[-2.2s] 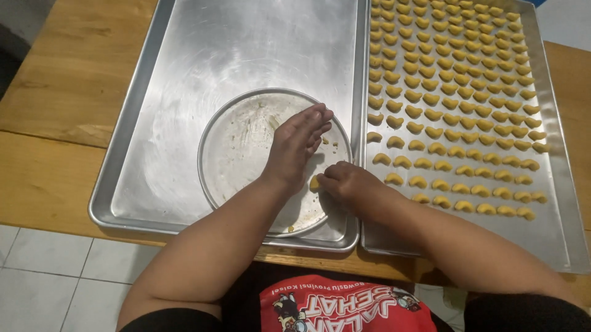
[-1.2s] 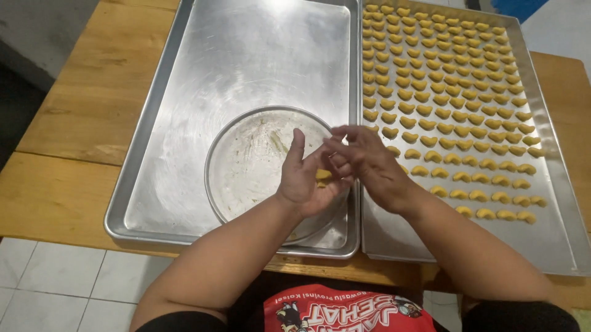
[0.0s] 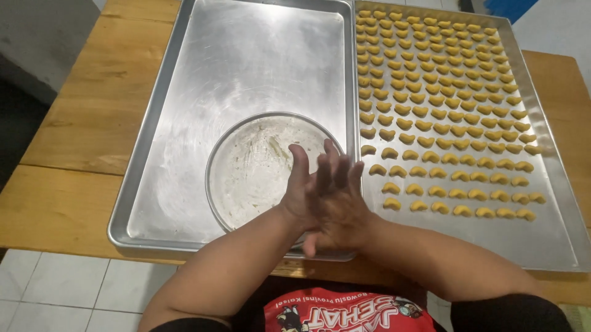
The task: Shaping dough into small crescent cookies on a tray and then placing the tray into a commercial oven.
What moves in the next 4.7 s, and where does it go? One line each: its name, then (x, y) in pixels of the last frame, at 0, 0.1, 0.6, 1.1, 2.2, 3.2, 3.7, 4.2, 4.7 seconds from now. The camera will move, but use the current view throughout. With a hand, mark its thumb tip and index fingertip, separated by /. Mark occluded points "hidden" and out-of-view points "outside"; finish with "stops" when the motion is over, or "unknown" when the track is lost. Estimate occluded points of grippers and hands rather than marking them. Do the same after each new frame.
left hand: (285, 151)/(330, 139) (282, 145)/(352, 149) (280, 146)/(359, 133) (284, 146)/(359, 143) (297, 154)/(365, 131) (297, 163)/(349, 145) (287, 157)/(347, 128) (280, 151)/(358, 135) (270, 141)/(346, 124)
right hand: (304, 257)/(301, 185) (320, 211)/(330, 145) (331, 191)/(353, 123) (333, 191)/(361, 117) (308, 257)/(325, 170) (301, 269)/(313, 177) (304, 261)/(315, 175) (305, 246)/(319, 162) (360, 183)/(380, 102)

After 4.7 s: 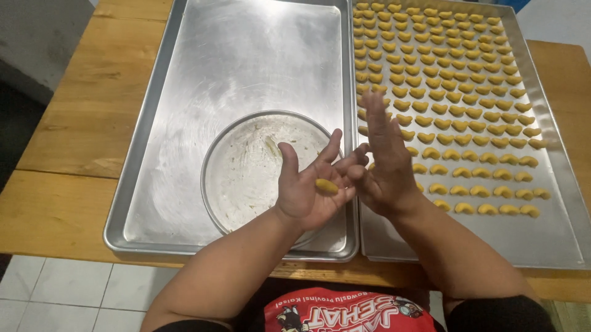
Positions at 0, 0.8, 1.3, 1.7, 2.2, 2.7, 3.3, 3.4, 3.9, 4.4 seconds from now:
small yellow dough piece: (326, 185) (325, 185) (358, 201) (492, 191) (534, 175) stops
small yellow dough piece: hidden hidden (314, 195) (314, 195) (314, 195) (314, 195) (314, 195) (314, 195) (309, 199) (307, 173)
left hand: (266, 142)/(343, 123) (291, 150)/(315, 113) (342, 173)/(342, 146) (484, 193)/(458, 164) (511, 215)/(494, 196) (507, 206)/(495, 189) (336, 142)/(338, 129) (312, 139)/(316, 128) (311, 139)/(318, 135) (299, 137)/(334, 143)
right hand: (356, 184)/(377, 100) (326, 191)/(324, 181) (355, 204)/(358, 191) (484, 194)/(496, 184) (540, 176)/(535, 180) (553, 174)/(557, 158) (367, 192)/(363, 192) (337, 199)/(333, 195) (313, 202)/(307, 195) (312, 179)/(306, 165)

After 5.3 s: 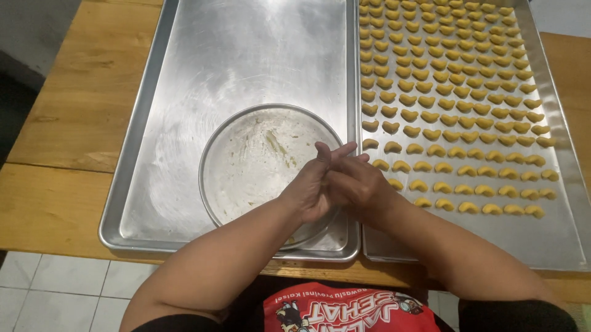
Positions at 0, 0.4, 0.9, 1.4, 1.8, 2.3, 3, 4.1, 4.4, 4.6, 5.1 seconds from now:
left hand: (317, 140)/(356, 145) (326, 141)/(352, 139) (304, 134)/(353, 140) (292, 134)/(356, 140) (271, 140)/(329, 141) (278, 149)/(340, 147) (280, 249)/(284, 175) (286, 151)/(357, 135) (289, 156)/(356, 141) (287, 157)/(350, 142) (306, 231)/(338, 144)
right hand: (319, 183)/(313, 176) (333, 182)/(332, 173) (333, 179)/(324, 181) (354, 175)/(335, 151) (306, 226)/(296, 152) (317, 209)/(329, 131) (299, 226)/(319, 139) (296, 268)/(295, 185) (321, 181)/(366, 112) (299, 282)/(295, 208) (312, 222)/(334, 142)

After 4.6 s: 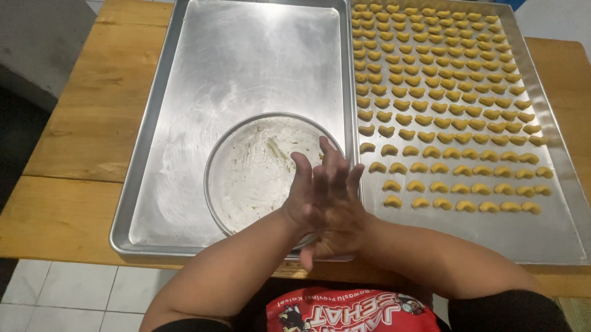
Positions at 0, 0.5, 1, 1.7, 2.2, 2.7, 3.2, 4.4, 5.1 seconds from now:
small yellow dough piece: hidden hidden hidden hidden hidden (327, 186) (330, 185) (398, 213) (470, 208)
left hand: (289, 161)/(348, 145) (309, 230)/(337, 147) (295, 152)/(358, 112) (298, 152)/(368, 127) (293, 172)/(332, 159) (275, 147)/(346, 133) (281, 151)/(324, 129) (369, 174)/(373, 154) (372, 133)/(378, 128)
right hand: (304, 279)/(297, 206) (315, 221)/(332, 144) (321, 179)/(354, 118) (311, 227)/(331, 150) (327, 180)/(358, 109) (343, 165)/(353, 123) (331, 194)/(332, 182) (390, 214)/(387, 202) (455, 214)/(457, 202)

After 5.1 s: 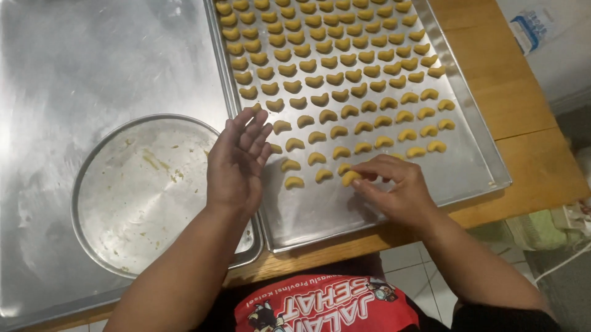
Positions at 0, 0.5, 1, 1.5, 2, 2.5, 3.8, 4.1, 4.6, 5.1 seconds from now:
small yellow dough piece: (351, 177) (285, 173) (271, 177) (274, 174) stops
rounded-corner metal baking tray: (106, 129) (106, 129) (106, 129) (106, 129) (106, 129) (106, 129) (111, 101) (107, 92) (91, 94) (100, 87)
round metal pan: (155, 196) (155, 196) (155, 196) (155, 196) (155, 196) (155, 196) (169, 164) (170, 160) (159, 166) (167, 168)
left hand: (228, 122)/(249, 109) (188, 123)/(222, 107) (201, 131)/(233, 113) (204, 159)/(232, 128) (241, 243)/(223, 222) (250, 257)/(222, 240) (16, 162)/outside (7, 160)/(1, 154) outside (8, 186)/outside
right hand: (351, 181)/(350, 168) (284, 174)/(285, 167) (273, 179)/(275, 171) (299, 152)/(288, 145) (214, 200)/(209, 181) (245, 204)/(255, 197) (236, 105)/(244, 100) (239, 98)/(244, 88) (232, 99)/(246, 94) (232, 106)/(245, 105)

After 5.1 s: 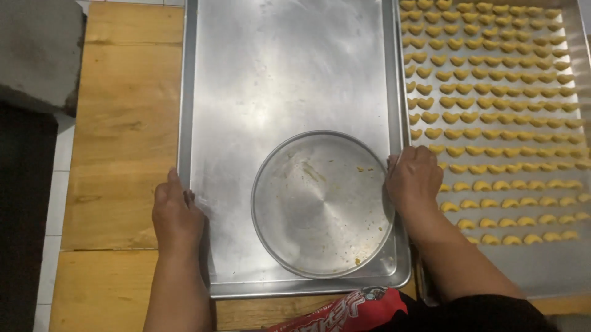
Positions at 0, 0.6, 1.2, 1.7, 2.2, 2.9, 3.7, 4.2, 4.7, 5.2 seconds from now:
small yellow dough piece: (427, 235) (427, 235) (427, 235) (427, 235) (427, 235) (417, 232) (403, 233) (405, 233) (409, 235) (402, 229)
metal tray of crescent cookies: (503, 129) (503, 129) (503, 129) (503, 129) (488, 145) (498, 146) (483, 139) (489, 134) (497, 133) (488, 133)
left hand: (186, 194)/(172, 171) (186, 194)/(173, 174) (210, 186)/(197, 168) (410, 202)/(403, 190) (419, 197)/(404, 199) (432, 177)/(398, 176) (428, 183)/(404, 160) (426, 183)/(407, 162) (434, 203)/(408, 177) (427, 212)/(400, 186)
right hand: (393, 158)/(408, 161) (389, 161)/(396, 158) (444, 218)/(439, 207) (568, 228)/(590, 215) outside outside outside/(578, 197) outside/(578, 200) outside (589, 180)/(572, 200)

